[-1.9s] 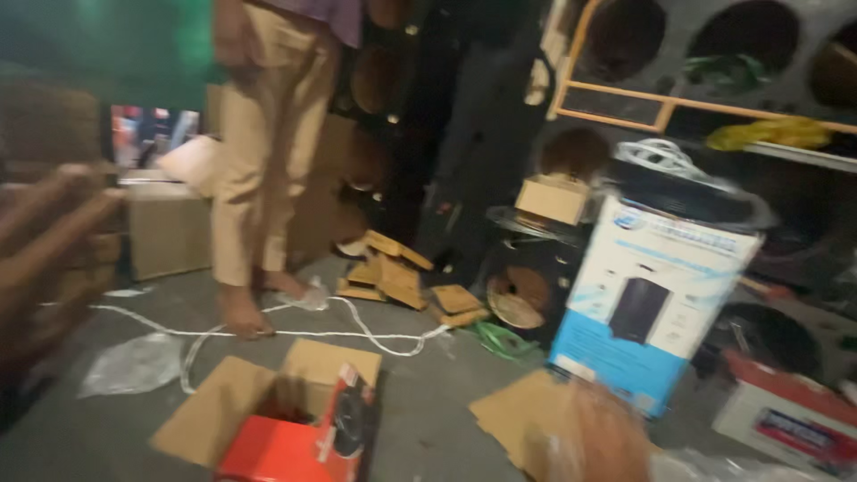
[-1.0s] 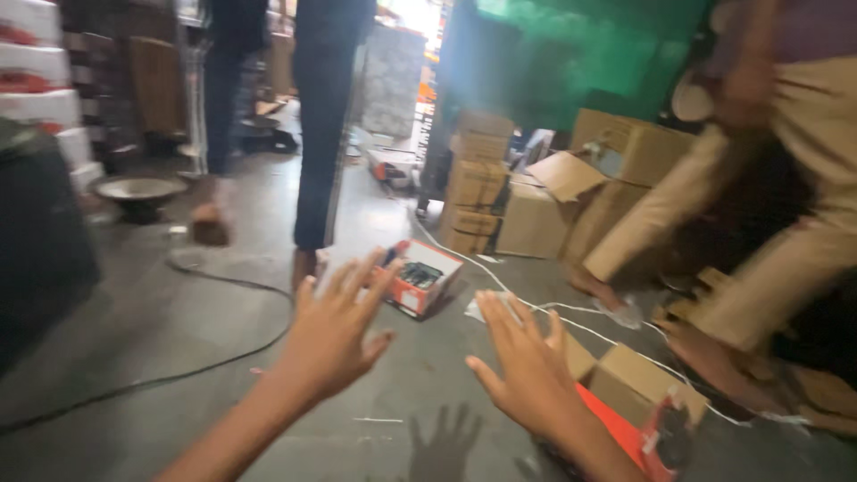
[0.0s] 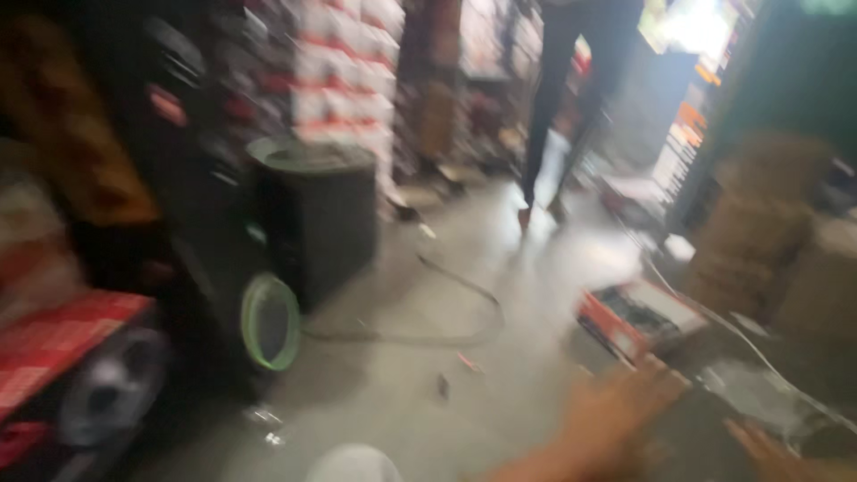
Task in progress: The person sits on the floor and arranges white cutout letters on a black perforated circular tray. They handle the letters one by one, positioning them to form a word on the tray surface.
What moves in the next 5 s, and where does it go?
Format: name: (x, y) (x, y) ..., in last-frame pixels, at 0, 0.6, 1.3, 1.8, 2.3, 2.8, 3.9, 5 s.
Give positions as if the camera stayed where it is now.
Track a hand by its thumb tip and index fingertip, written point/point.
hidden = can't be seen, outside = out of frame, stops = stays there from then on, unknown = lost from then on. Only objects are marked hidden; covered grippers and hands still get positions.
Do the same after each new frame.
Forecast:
black perforated round tray: hidden hidden hidden hidden hidden hidden outside (599, 474)
tangle of white and blue flexible strips: hidden hidden hidden hidden hidden hidden outside (611, 467)
left hand: (663, 446)/(686, 378) (626, 429)/(626, 357) (581, 422)/(584, 363) (583, 423)/(589, 361) (592, 425)/(601, 368) (713, 439)/(689, 374) outside/(706, 370) (512, 458)/(498, 421)
right hand: (664, 449)/(688, 396) (663, 470)/(669, 411) (663, 469)/(671, 411) (662, 481)/(667, 420) outside outside outside outside

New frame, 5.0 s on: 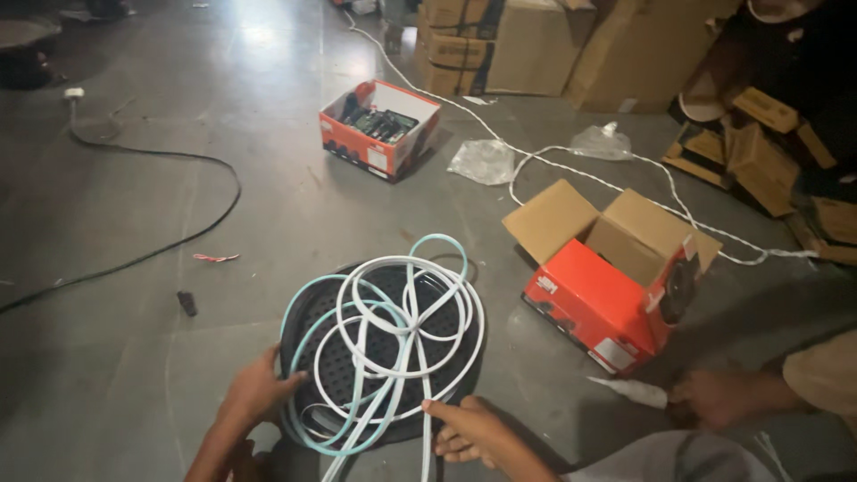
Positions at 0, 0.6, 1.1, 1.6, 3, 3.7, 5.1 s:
black perforated round tray: (382, 355) (393, 346) (393, 342) (393, 347) (383, 338) (387, 364) (396, 367)
left hand: (301, 377)/(279, 344) (311, 359)/(292, 353) (314, 353)/(294, 344) (316, 355)/(295, 350) (313, 300)/(293, 279) (301, 339)/(294, 348) (341, 333)/(330, 328)
right hand: (427, 404)/(447, 418) (438, 406)/(455, 435) (438, 398)/(453, 425) (438, 400)/(456, 435) (465, 326)/(477, 312) (462, 312)/(473, 296) (452, 314)/(460, 290)

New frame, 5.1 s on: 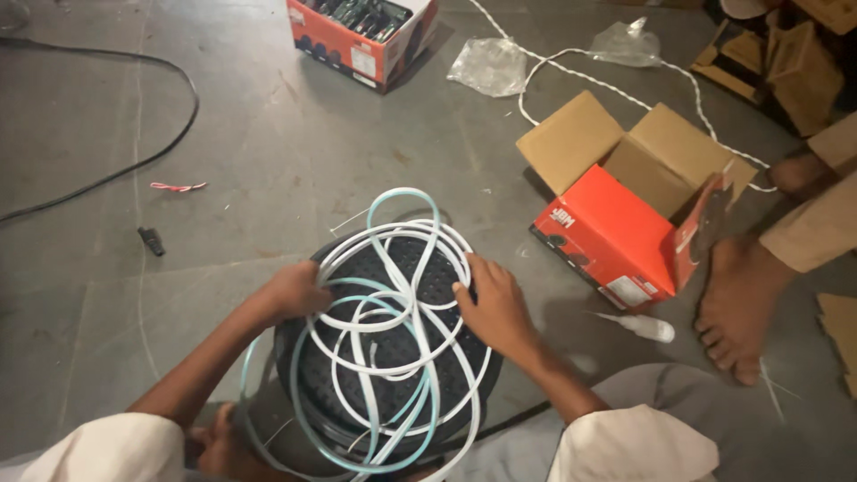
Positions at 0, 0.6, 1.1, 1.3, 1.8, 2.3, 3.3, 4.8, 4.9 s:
tangle of white and blue flexible strips: (388, 328) (388, 323) (393, 325) (390, 325) (390, 324) (382, 322) (372, 327) (371, 313) (374, 316)
small white glue bottle: (644, 327) (644, 327) (644, 327) (644, 327) (644, 327) (644, 327) (644, 327) (612, 335) (605, 333)
left hand: (325, 298)/(312, 291) (311, 292)/(305, 276) (316, 295)/(313, 278) (315, 293)/(312, 276) (330, 297)/(312, 279) (314, 294)/(302, 276) (302, 286)/(285, 282) (302, 286)/(288, 273) (305, 285)/(291, 271)
right hand: (457, 285)/(468, 254) (450, 294)/(459, 252) (455, 294)/(465, 251) (455, 295)/(465, 253) (455, 293)/(464, 251) (451, 287)/(463, 247) (482, 291)/(493, 277) (611, 328)/(621, 330) (602, 323)/(609, 327)

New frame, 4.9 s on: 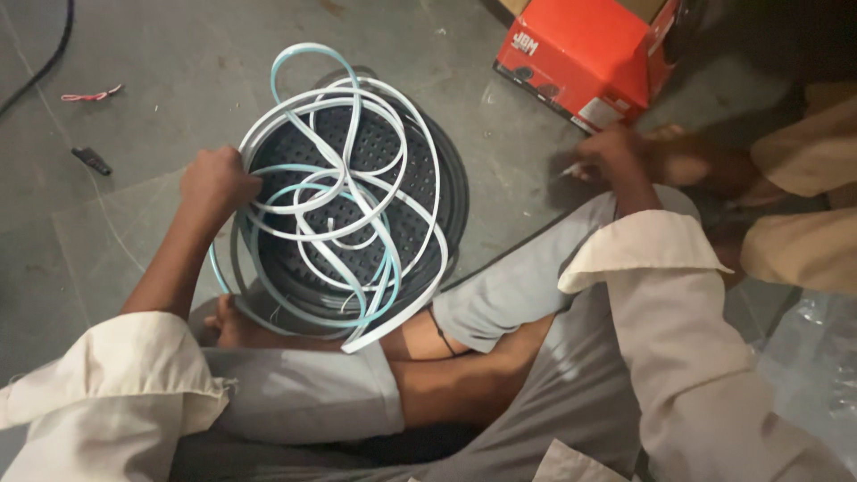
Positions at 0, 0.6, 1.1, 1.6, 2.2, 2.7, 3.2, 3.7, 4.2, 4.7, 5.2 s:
tangle of white and blue flexible strips: (337, 201) (340, 194) (336, 193) (337, 193) (337, 190) (330, 195) (180, 219) (142, 232) (106, 236) (36, 288) (35, 300)
small white glue bottle: (576, 169) (511, 149) (512, 135) (510, 128) (523, 112) (528, 132) stops
left hand: (254, 184)/(236, 173) (250, 178)/(238, 170) (251, 180)/(237, 172) (252, 179)/(238, 171) (259, 176)/(239, 174) (252, 162)/(226, 164) outside (339, 241)/(340, 167) (183, 248)/(214, 183) (164, 193)/(138, 180) (278, 168)/(246, 162)
right hand: (572, 159)/(580, 161) (532, 137)/(513, 139) (524, 133)/(513, 127) (510, 131)/(506, 122) (519, 113)/(527, 103) (485, 205)/(516, 220) (438, 182)/(457, 140) (445, 183)/(466, 154) (452, 172)/(471, 148) (455, 171)/(467, 150) (452, 165)/(464, 145)

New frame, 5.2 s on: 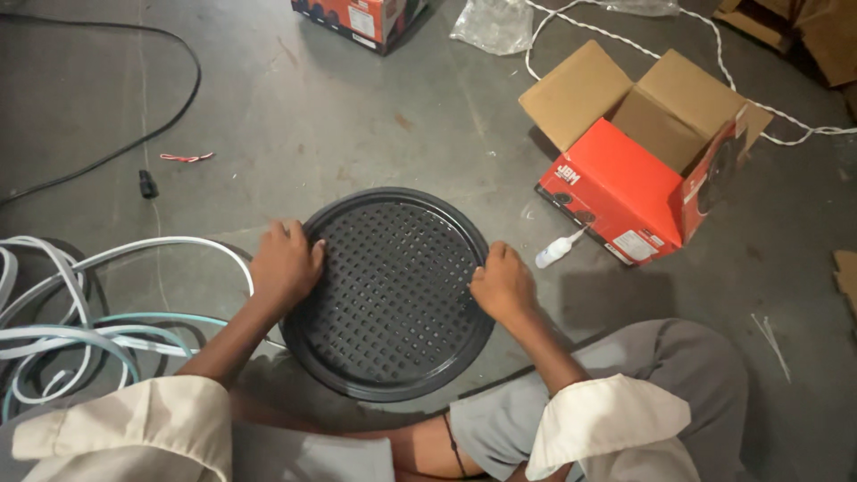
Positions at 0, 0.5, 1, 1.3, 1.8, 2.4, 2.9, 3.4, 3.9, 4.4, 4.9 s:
black perforated round tray: (387, 293) (390, 284) (396, 171) (372, 214) (375, 226) (410, 235) (418, 241) (394, 258) (394, 258) (391, 266) (399, 269)
black perforated round tray: (387, 296) (387, 290) (386, 177) (358, 229) (361, 244) (401, 253) (406, 259) (379, 285) stops
tangle of white and blue flexible strips: (94, 321) (94, 321) (94, 321) (94, 321) (94, 321) (94, 321) (85, 326) (61, 318) (67, 320) (92, 327) (92, 327)
left hand: (324, 243)/(298, 232) (309, 230)/(297, 227) (269, 143)/(247, 121) (268, 180)/(257, 152) (267, 197)/(268, 172) (300, 251)/(290, 220) (260, 276)/(249, 275) (195, 214)/(190, 202) (204, 200)/(191, 166) (321, 236)/(293, 217) (317, 231)/(293, 216)
right hand: (481, 270)/(496, 254) (484, 263)/(506, 252) (520, 219)/(538, 200) (488, 268)/(486, 255) (469, 310)/(477, 249) (502, 250)/(494, 254) (509, 263)/(498, 267) (469, 296)/(463, 309) (471, 316)/(485, 340) (484, 271)/(499, 255) (486, 259)/(500, 241)

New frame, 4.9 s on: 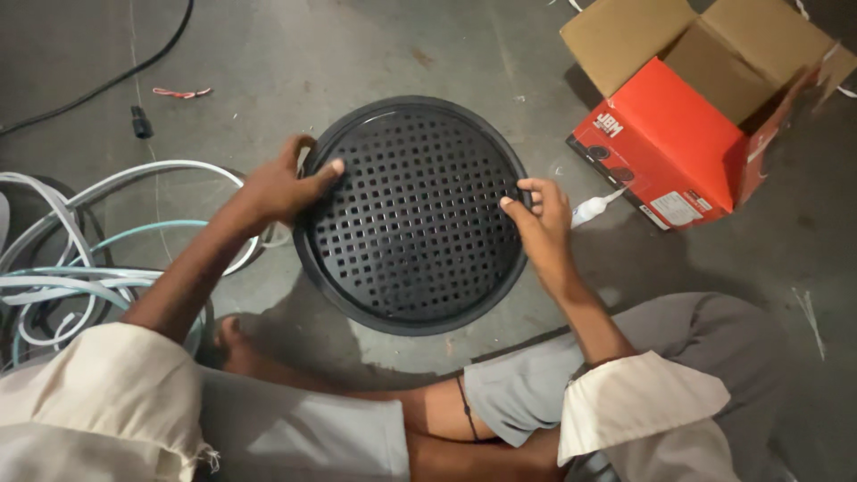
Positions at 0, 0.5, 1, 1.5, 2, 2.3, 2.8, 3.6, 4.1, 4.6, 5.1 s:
black perforated round tray: (414, 213) (405, 203) (399, 174) (412, 198) (415, 232) (412, 256) (408, 245) (406, 219) stops
left hand: (328, 169)/(303, 154) (307, 131)/(303, 153) (285, 135)/(304, 146) (301, 163)/(305, 186) (294, 168)/(298, 172) (315, 177)/(320, 180) (316, 157)/(319, 169) (311, 136)/(318, 145) (306, 137)/(309, 145) stops
right hand: (507, 203)/(523, 185) (512, 200)/(519, 200) (488, 229)/(495, 200) (508, 220)/(503, 194) (518, 207)/(506, 188) (501, 210)/(504, 186) (504, 202)/(502, 177) (516, 186)/(516, 158) (518, 182)/(511, 162) stops

